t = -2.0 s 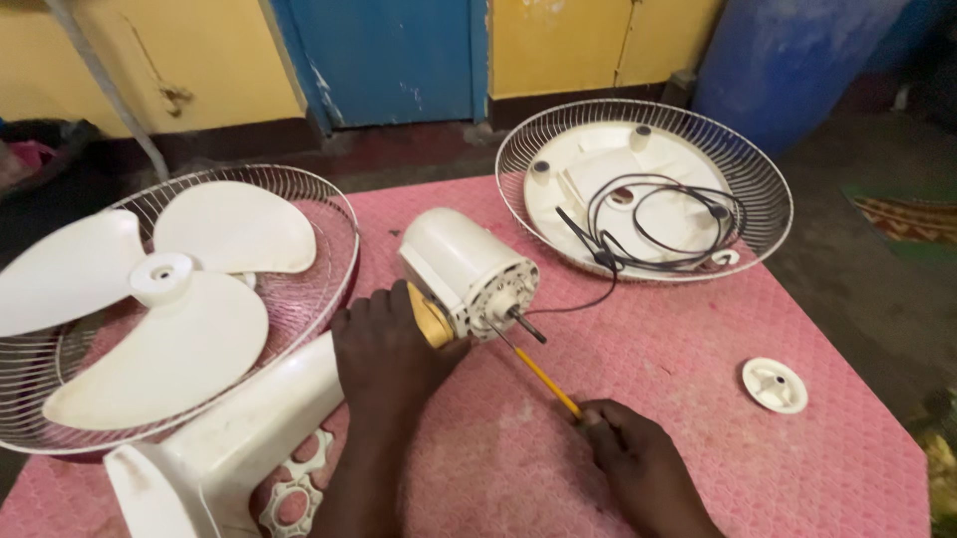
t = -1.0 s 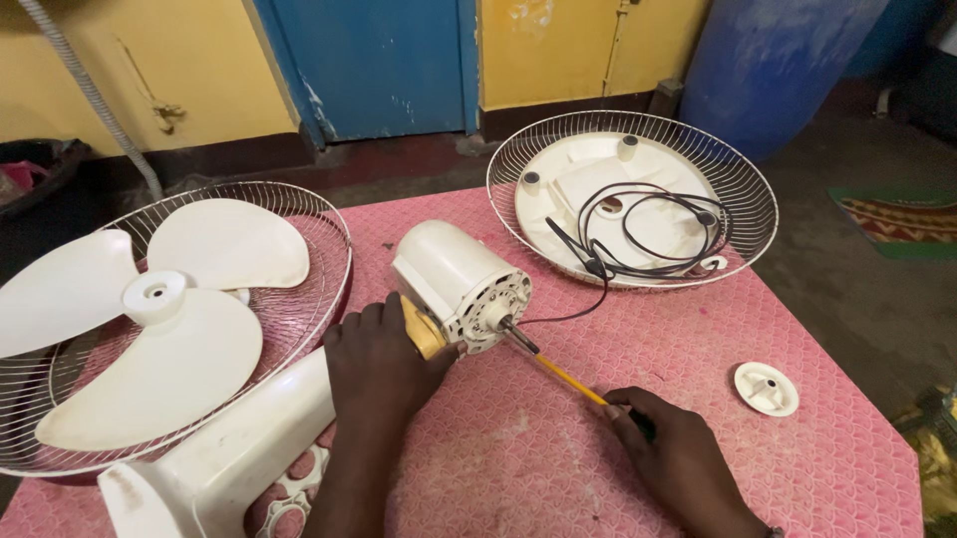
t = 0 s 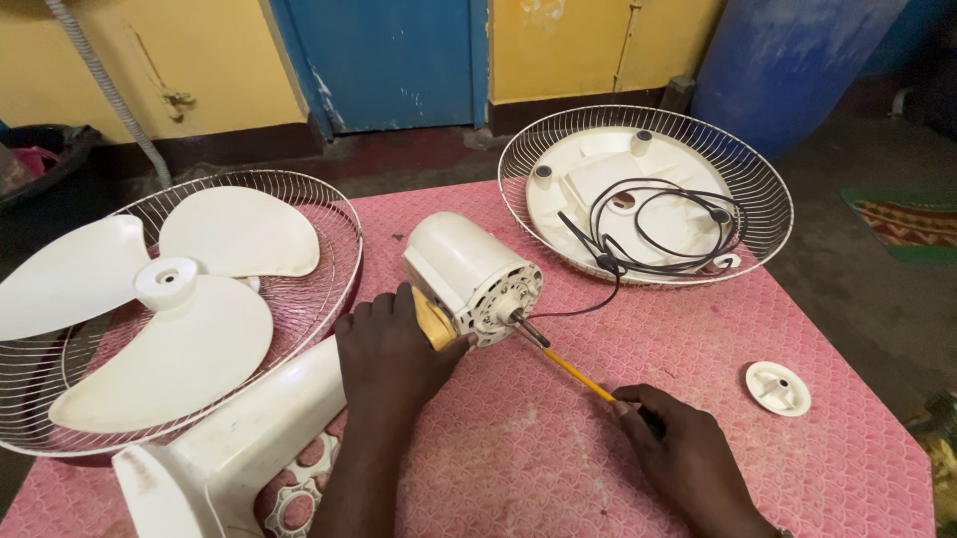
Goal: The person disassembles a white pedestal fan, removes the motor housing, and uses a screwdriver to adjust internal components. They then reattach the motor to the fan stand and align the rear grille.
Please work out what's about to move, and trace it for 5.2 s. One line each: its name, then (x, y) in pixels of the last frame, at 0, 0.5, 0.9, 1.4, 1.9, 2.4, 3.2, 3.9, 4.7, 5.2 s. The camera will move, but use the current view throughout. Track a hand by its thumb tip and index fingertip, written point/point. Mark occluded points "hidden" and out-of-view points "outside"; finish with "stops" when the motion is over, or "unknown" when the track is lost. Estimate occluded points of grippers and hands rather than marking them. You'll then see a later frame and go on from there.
right hand: (616, 409)/(622, 400) (611, 415)/(622, 399) (615, 412)/(624, 401) (616, 418)/(632, 404) (613, 412)/(639, 407) (617, 411)/(644, 410) (633, 407)/(655, 399) (629, 407)/(652, 402) (628, 403)/(644, 402) (624, 407)/(642, 409)

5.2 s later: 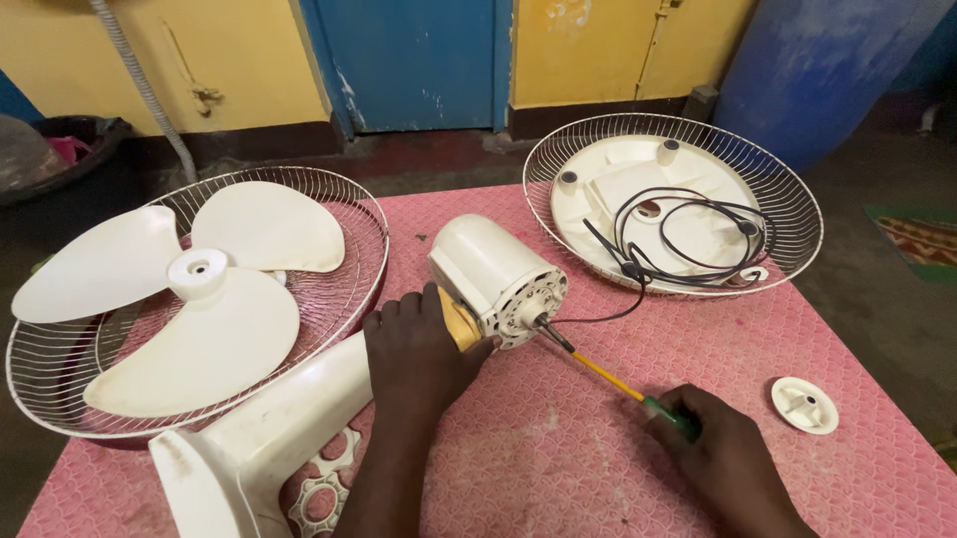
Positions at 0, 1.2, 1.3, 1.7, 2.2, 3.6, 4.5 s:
left hand: (492, 344)/(434, 292) (495, 344)/(428, 295) (495, 346)/(436, 308) (493, 348)/(438, 310) (495, 350)/(436, 309) (495, 341)/(442, 312) (496, 351)/(438, 298)
right hand: (644, 418)/(662, 422) (649, 418)/(661, 400) (651, 418)/(660, 397) (650, 421)/(662, 403) (654, 411)/(664, 396) (638, 418)/(643, 407) (632, 433)/(640, 410)

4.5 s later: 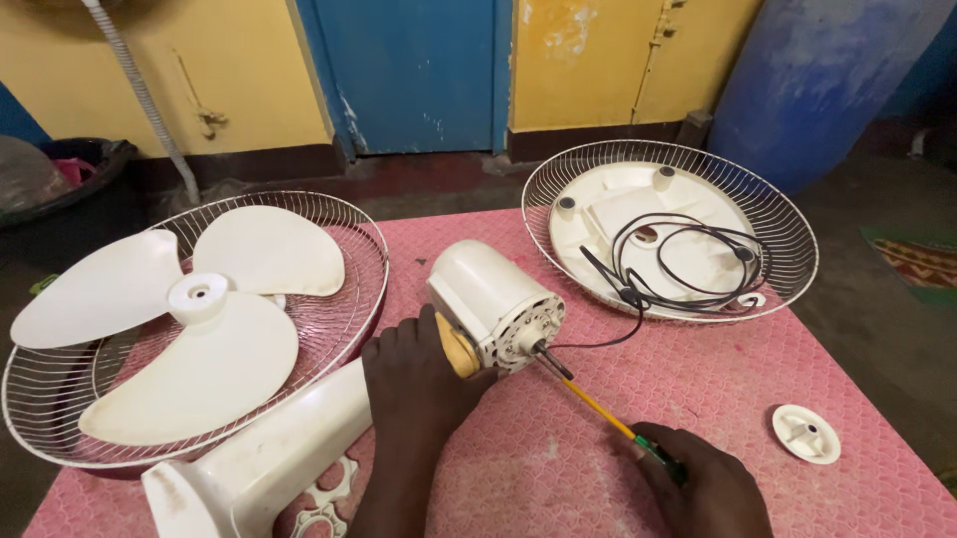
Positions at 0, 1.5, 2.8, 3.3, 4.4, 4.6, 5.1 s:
screwdriver with yellow shaft and green handle: (612, 418) (613, 419) (642, 385) stops
left hand: (496, 373)/(437, 320) (496, 366)/(443, 324) (497, 355)/(433, 318) stops
right hand: (633, 456)/(641, 432) (639, 439)/(635, 436) (662, 404)/(674, 400) stops

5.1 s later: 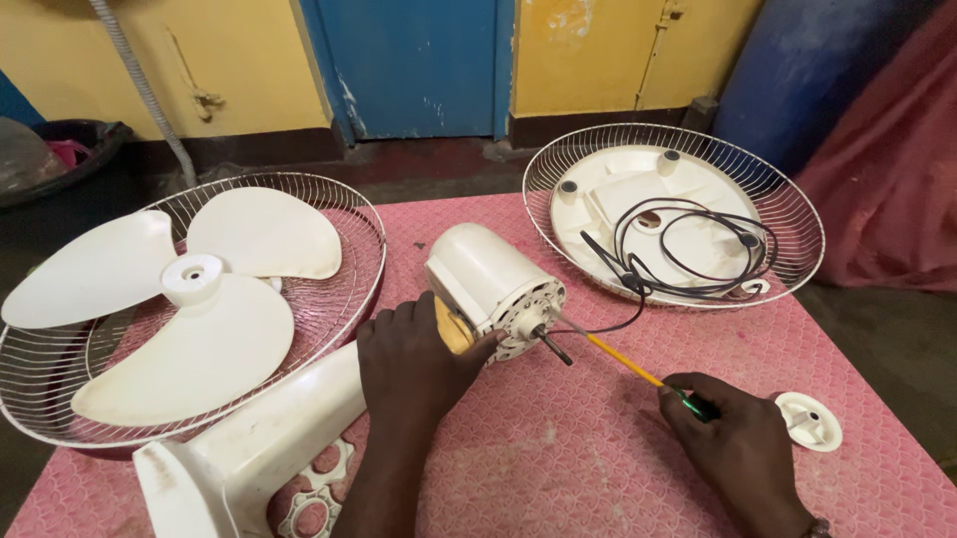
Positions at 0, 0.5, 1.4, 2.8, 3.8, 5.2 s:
screwdriver with yellow shaft and green handle: (641, 372) (644, 372) (640, 373) (634, 374) (658, 372) (622, 386)
right hand: (661, 391)/(675, 386) (666, 398)/(677, 385) (656, 399)/(668, 385) (654, 407)/(657, 388) (671, 405)/(683, 385) (638, 412)/(646, 394)

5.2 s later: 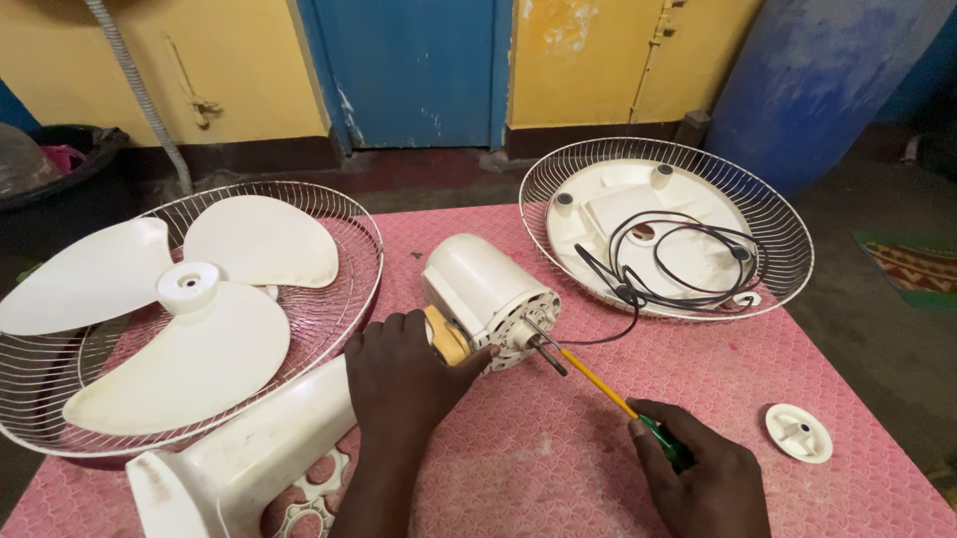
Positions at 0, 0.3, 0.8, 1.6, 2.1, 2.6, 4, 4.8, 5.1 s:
screwdriver with yellow shaft and green handle: (616, 399) (619, 399) (617, 400) (605, 404) (603, 420) (589, 427) (586, 423) (569, 441) (580, 438)
right hand: (632, 425)/(641, 407) (634, 422)/(644, 406) (629, 425)/(640, 407) (634, 429)/(629, 434) (626, 447)/(632, 435) (605, 447)/(614, 435) (606, 448)/(610, 443) (599, 473)/(580, 486) (596, 461)/(585, 472)

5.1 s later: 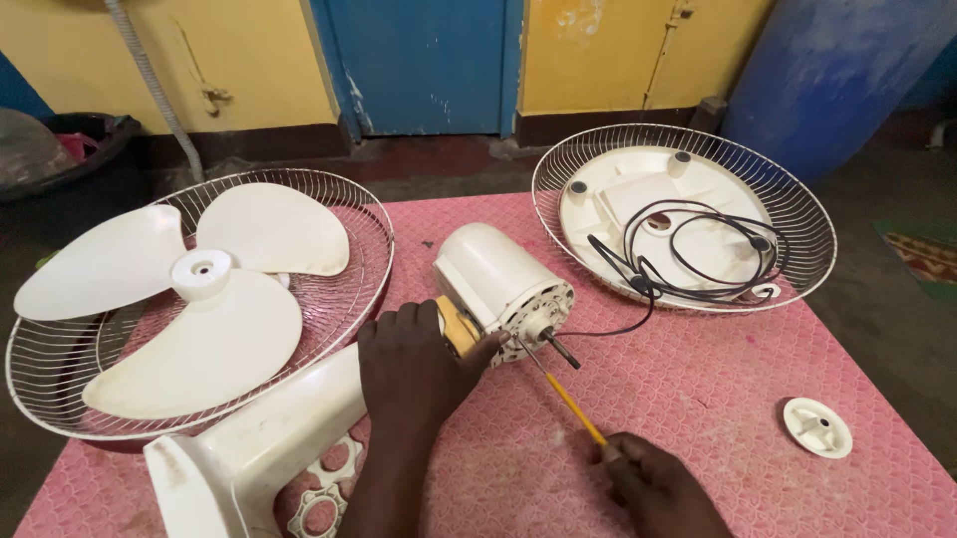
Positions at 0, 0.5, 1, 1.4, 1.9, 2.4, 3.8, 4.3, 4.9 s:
screwdriver with yellow shaft and green handle: (589, 426) (705, 413) (813, 362) (823, 382) (760, 432) stops
round white fan base: (664, 221) (664, 221) (664, 221) (664, 221) (664, 221) (664, 221) (675, 214) (704, 196) (728, 127)
coiled black power cord: (694, 251) (694, 251) (694, 251) (694, 251) (694, 251) (694, 251) (684, 232) (716, 237) (729, 253)
right hand: (605, 449)/(593, 459) (731, 442)/(711, 421) (823, 382)/(820, 367) (817, 396)/(819, 401) (749, 453)/(781, 465) (764, 384)/(791, 394) (772, 191)/(748, 212) (807, 165)/(792, 179) (832, 95)/(830, 73)

